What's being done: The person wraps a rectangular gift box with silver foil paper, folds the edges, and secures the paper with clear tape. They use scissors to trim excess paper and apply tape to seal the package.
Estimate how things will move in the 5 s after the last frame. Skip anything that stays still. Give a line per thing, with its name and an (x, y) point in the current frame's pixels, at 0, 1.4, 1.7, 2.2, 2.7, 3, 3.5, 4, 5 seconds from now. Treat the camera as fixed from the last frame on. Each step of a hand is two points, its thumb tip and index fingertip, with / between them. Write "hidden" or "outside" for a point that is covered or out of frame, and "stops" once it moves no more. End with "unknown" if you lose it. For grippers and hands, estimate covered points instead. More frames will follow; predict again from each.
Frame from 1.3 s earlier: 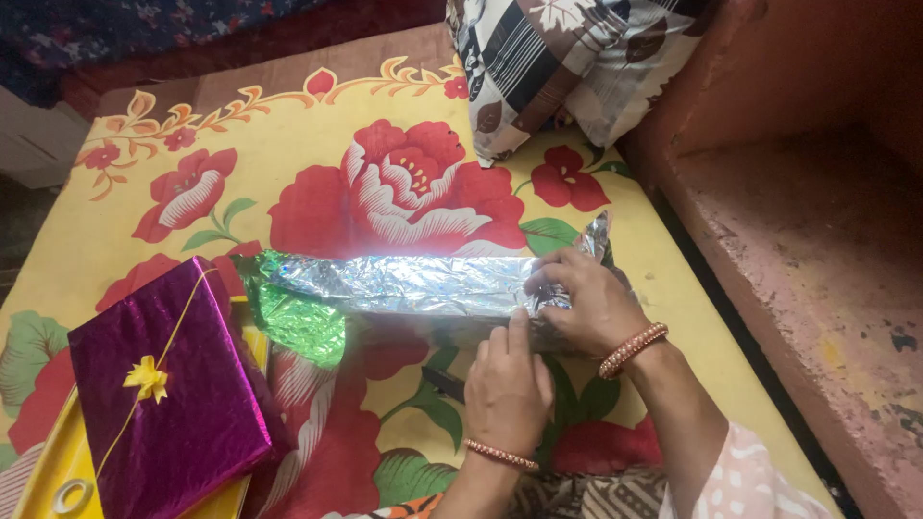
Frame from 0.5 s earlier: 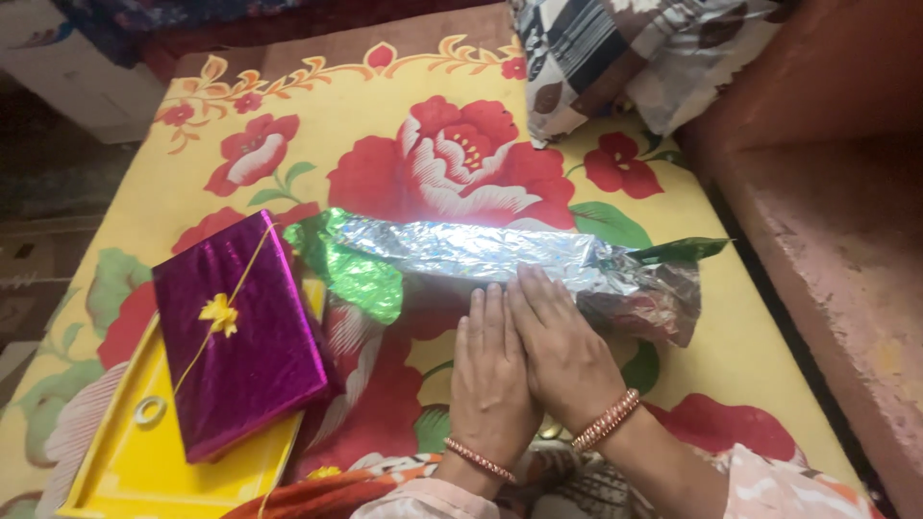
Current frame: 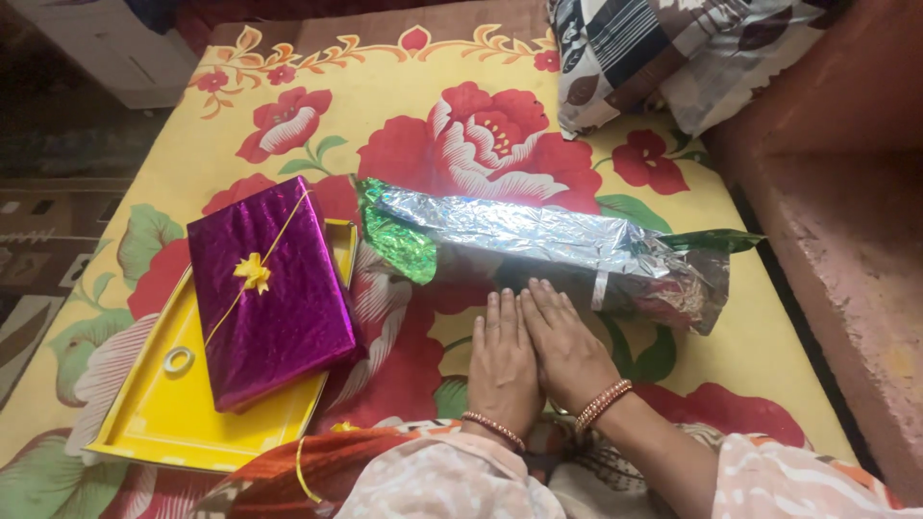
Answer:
brass-handled scissors: hidden (540, 341) (582, 306) (683, 304) (721, 321) (715, 322) (703, 320) (707, 323) (593, 349)
left hand: (530, 352)/(518, 295) (518, 331)/(522, 303) (544, 301)/(553, 263) (592, 274)/(561, 233) (610, 289)/(598, 254) (603, 292)/(604, 249) (601, 295)/(606, 245) (602, 294)/(607, 243) (592, 321)/(601, 243)
right hand: (539, 339)/(525, 290) (549, 349)/(540, 317) (611, 327)/(571, 279) (694, 325)/(679, 279) (726, 339)/(719, 324) (724, 339)/(715, 329) (718, 342)/(705, 326) (715, 354)/(700, 331) (595, 354)/(598, 340)

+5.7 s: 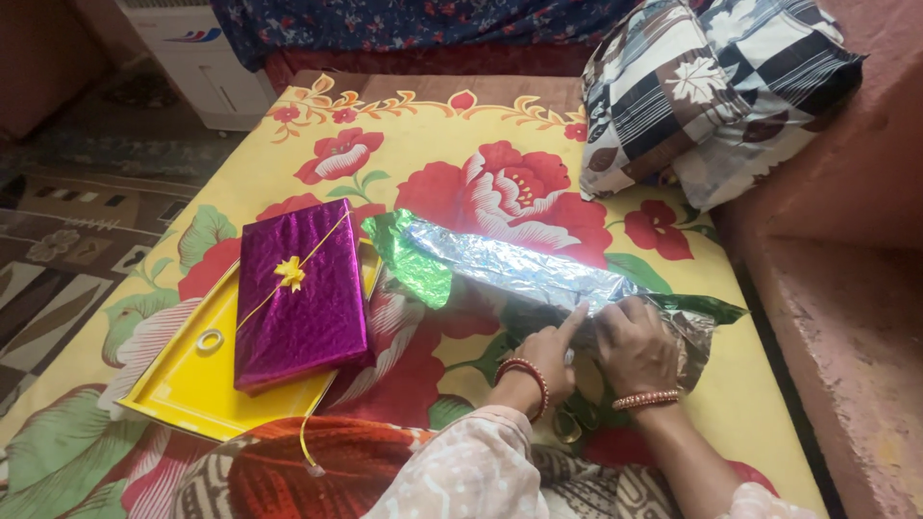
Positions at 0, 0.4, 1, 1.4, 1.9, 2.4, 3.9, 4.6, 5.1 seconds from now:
roll of clear tape: (568, 356) (554, 329) (548, 325) (541, 322) (533, 306) (528, 306) (550, 268) (554, 267) (549, 275)
left hand: (566, 369)/(586, 300) (558, 342)/(553, 275) (550, 331)/(540, 268) (539, 326)/(539, 264) (536, 311)/(528, 258) (524, 316)/(524, 270) (540, 280)/(550, 238) (559, 290)/(540, 240) (543, 272)/(541, 258)
right hand: (597, 320)/(605, 319) (598, 320)/(599, 312) (565, 339)/(554, 312) (559, 328)/(557, 310) (546, 313)/(538, 293) (540, 314)/(537, 289) (557, 298)/(562, 244) (552, 292)/(560, 247) (541, 298)/(553, 257)

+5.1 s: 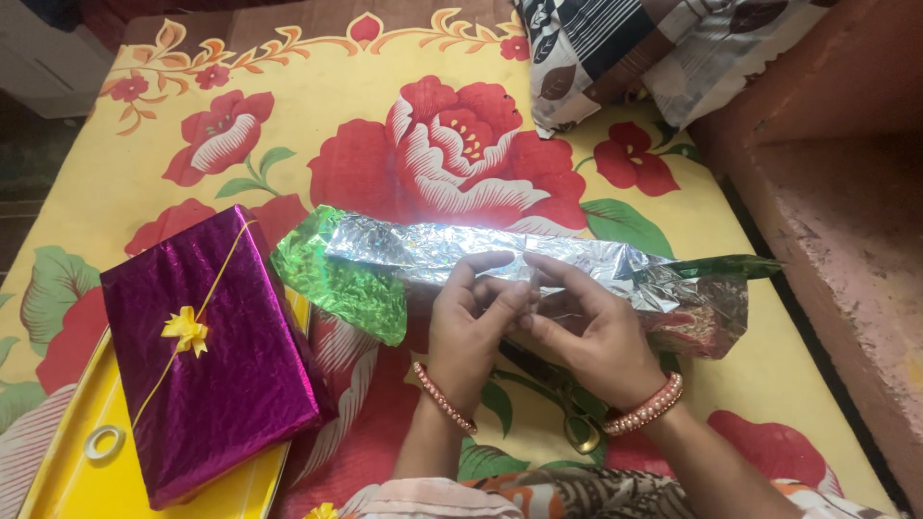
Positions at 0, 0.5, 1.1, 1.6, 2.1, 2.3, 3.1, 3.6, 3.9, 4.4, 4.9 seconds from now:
box wrapped in silver foil: (508, 267) (506, 268) (504, 264) (516, 294) (550, 286) (554, 283) (557, 278) (594, 260) (582, 267) (555, 278) (550, 283)
roll of clear tape: (529, 288) (554, 297) (558, 303) (558, 317) (555, 341) (551, 347) (556, 351) (548, 347) (495, 384) stops
left hand: (521, 284)/(512, 258) (491, 308)/(476, 254) (468, 308)/(476, 277) (496, 339)/(496, 314) (504, 385)/(507, 339) (502, 360)/(495, 329) (436, 342)/(419, 322) (417, 347)/(387, 338) (428, 335)/(416, 335) (399, 341)/(367, 327) (441, 315)/(435, 318)
right hand: (525, 321)/(528, 256) (545, 319)/(557, 267) (548, 327)/(564, 276) (550, 350)/(558, 294) (556, 366)/(556, 319) (556, 371)/(561, 337) (553, 354)/(564, 338) (538, 352)/(554, 331) (485, 404)/(476, 364) (453, 378)/(437, 346) (442, 375)/(457, 322)

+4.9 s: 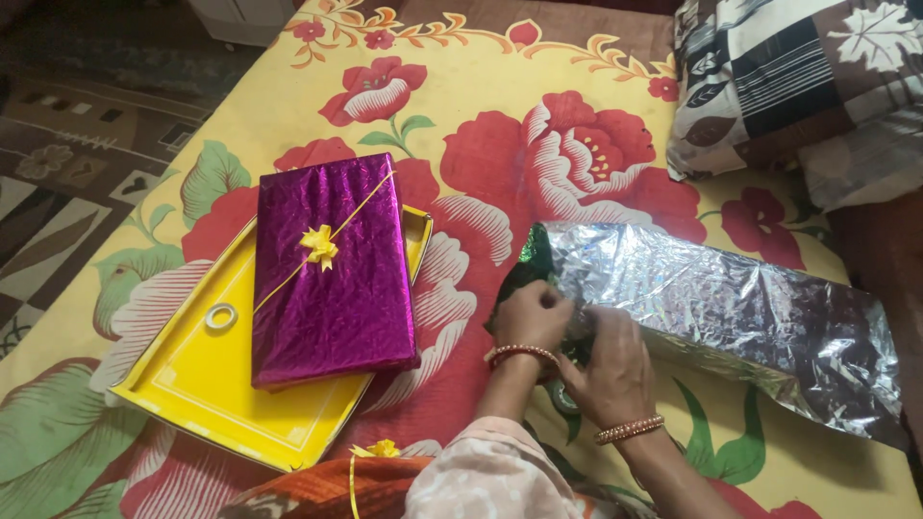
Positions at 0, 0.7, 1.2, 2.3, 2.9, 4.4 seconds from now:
box wrapped in silver foil: (692, 306) (700, 311) (704, 309) (679, 275) (670, 260) (681, 253)
left hand: (564, 303)/(555, 304) (535, 328)/(494, 317) (545, 292)/(555, 288) (551, 313)/(530, 298) (559, 305)/(543, 296) (551, 337)/(545, 326)
right hand: (558, 355)/(591, 312) (605, 322)/(606, 318) (590, 341)/(597, 334) (625, 334)/(626, 319) (620, 361)/(640, 350) (643, 390)/(651, 372)

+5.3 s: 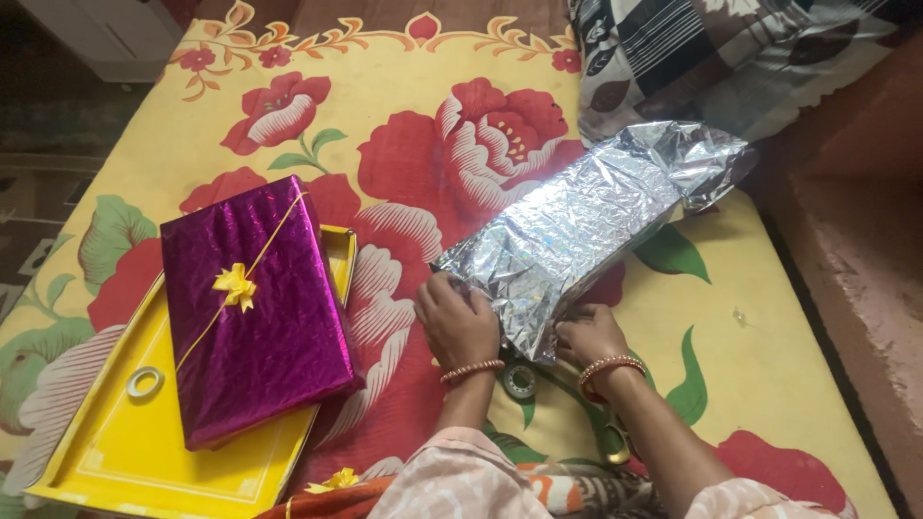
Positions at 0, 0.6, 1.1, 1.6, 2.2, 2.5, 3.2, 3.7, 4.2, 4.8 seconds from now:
box wrapped in silver foil: (584, 228) (588, 214) (590, 214) (585, 216) (597, 206) (563, 216) (528, 231) (520, 233) (517, 235) (515, 241)
left hand: (481, 290)/(457, 279) (536, 302)/(545, 281) (554, 329)/(547, 294) (550, 319)/(561, 301) (550, 296)/(546, 287) (514, 317)/(519, 314) (473, 336)/(458, 323) (460, 335)/(452, 332) (464, 363)/(449, 355) (484, 341)/(456, 342)
right hand: (560, 326)/(575, 310) (571, 317)/(577, 291) (572, 317)/(576, 291) (581, 287)/(589, 288) (651, 241)/(631, 238) (550, 294)/(543, 261) (536, 330)/(538, 289) (547, 327)/(534, 290) (548, 326)/(536, 285) (545, 332)/(576, 303)

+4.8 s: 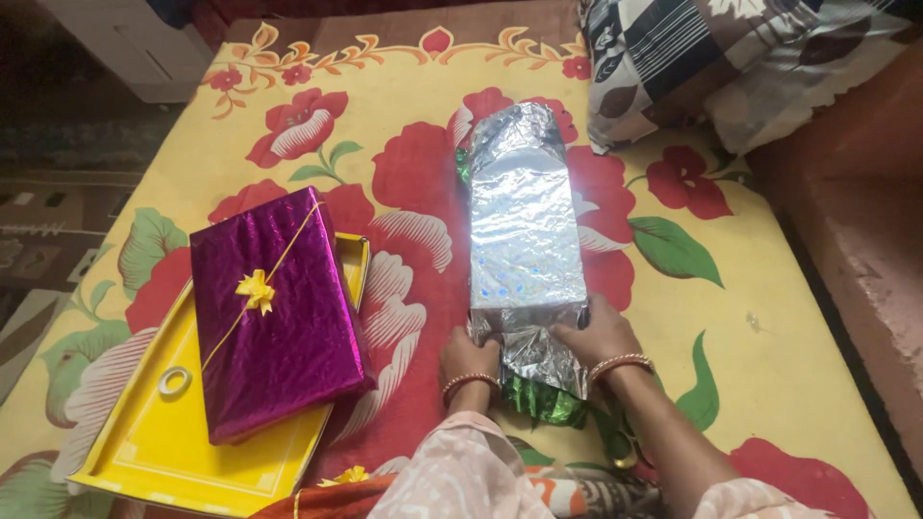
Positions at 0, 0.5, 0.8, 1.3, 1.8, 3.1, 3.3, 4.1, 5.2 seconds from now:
box wrapped in silver foil: (525, 242) (526, 241) (527, 243) (521, 224) stops
left hand: (496, 340)/(469, 341) (549, 381)/(555, 376) (565, 418)/(579, 384) (540, 369)/(560, 326) (548, 399)/(542, 388) (555, 387)/(552, 349) (554, 387)/(552, 346) (517, 356)/(520, 336) (476, 328)/(458, 325)
right hand: (555, 330)/(586, 302) (563, 325)/(590, 311) (563, 324)/(591, 307) (586, 320)/(600, 281) (590, 323)/(599, 305) (581, 331)/(606, 318) (584, 336)/(602, 325) (578, 339)/(592, 332) (573, 337)/(594, 330)

